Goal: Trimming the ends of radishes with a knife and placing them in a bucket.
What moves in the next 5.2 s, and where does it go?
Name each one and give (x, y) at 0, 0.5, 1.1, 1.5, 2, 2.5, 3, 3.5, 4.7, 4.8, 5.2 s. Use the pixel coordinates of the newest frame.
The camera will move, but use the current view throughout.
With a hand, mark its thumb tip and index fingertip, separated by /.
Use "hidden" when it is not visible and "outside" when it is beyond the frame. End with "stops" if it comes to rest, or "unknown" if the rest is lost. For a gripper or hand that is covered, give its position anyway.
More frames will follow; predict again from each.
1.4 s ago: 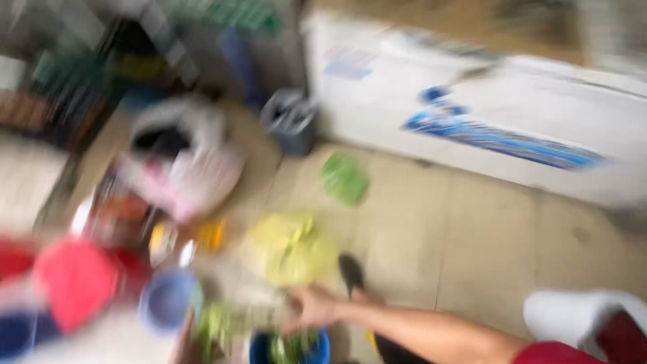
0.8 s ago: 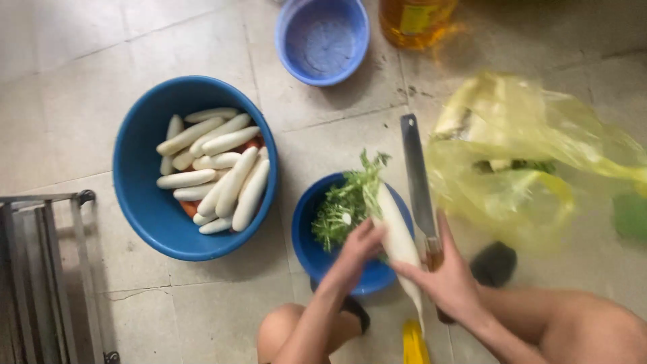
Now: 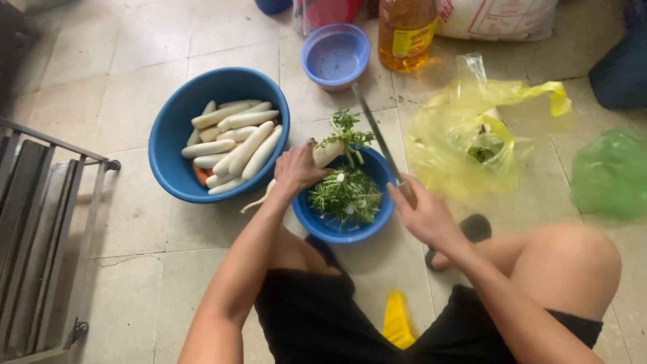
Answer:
knife with wooden handle: (384, 148) (359, 178) (346, 176) (340, 174) (343, 181) (335, 171) (336, 172) (351, 169) (633, 70) (639, 70) outside
long white radish: (303, 166) (305, 189) (304, 183) (299, 184) (294, 183) (268, 163) (276, 156) (273, 158) (259, 93) stops
white radish with leafy top: hidden hidden hidden hidden hidden hidden hidden hidden hidden (481, 139) (466, 147)
yellow plastic bag: (475, 136) (475, 136) (475, 136) (475, 136) (475, 136) (475, 136) (475, 136) (475, 136) (475, 136) (475, 136) (463, 155)
left hand: (329, 175)/(313, 147) (319, 202)/(309, 191) (321, 190)/(312, 181) (313, 191)/(305, 182) (307, 194)/(299, 182) (257, 144)/(259, 147) (265, 140)/(261, 144) (257, 142)/(266, 147) (505, 136)/(507, 130) (485, 164)/(480, 160) (475, 149)/(464, 150)
right hand: (390, 191)/(397, 175) (371, 203)/(372, 193) (360, 210)/(362, 193) (351, 204)/(352, 188) (352, 200)/(352, 193) (345, 205)/(348, 189) (345, 206)/(349, 189) (356, 187)/(359, 181) (635, 61)/(614, 78) (645, 63)/(622, 76) outside/(630, 92)

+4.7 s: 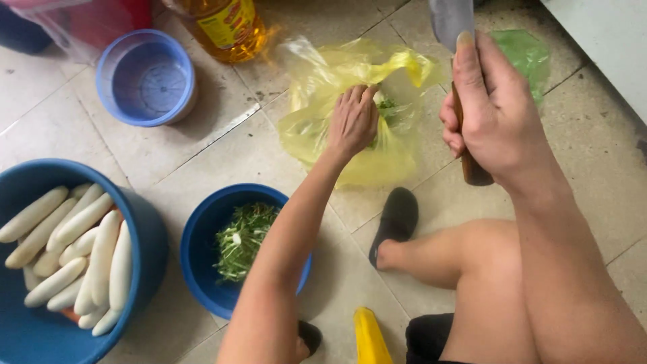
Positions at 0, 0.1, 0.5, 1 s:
knife with wooden handle: (458, 56) (465, 47) (483, 48) (467, 44)
white radish with leafy top: hidden (355, 112) (348, 119) (335, 129)
yellow plastic bag: (349, 113) (349, 113) (350, 128) (352, 119)
left hand: (371, 116)/(370, 106) (370, 139)/(365, 134) (357, 119)/(347, 121) (336, 118)/(343, 125)
right hand: (456, 48)/(441, 67) (469, 41)/(450, 56) (490, 44)/(467, 67) (474, 44)/(455, 66)

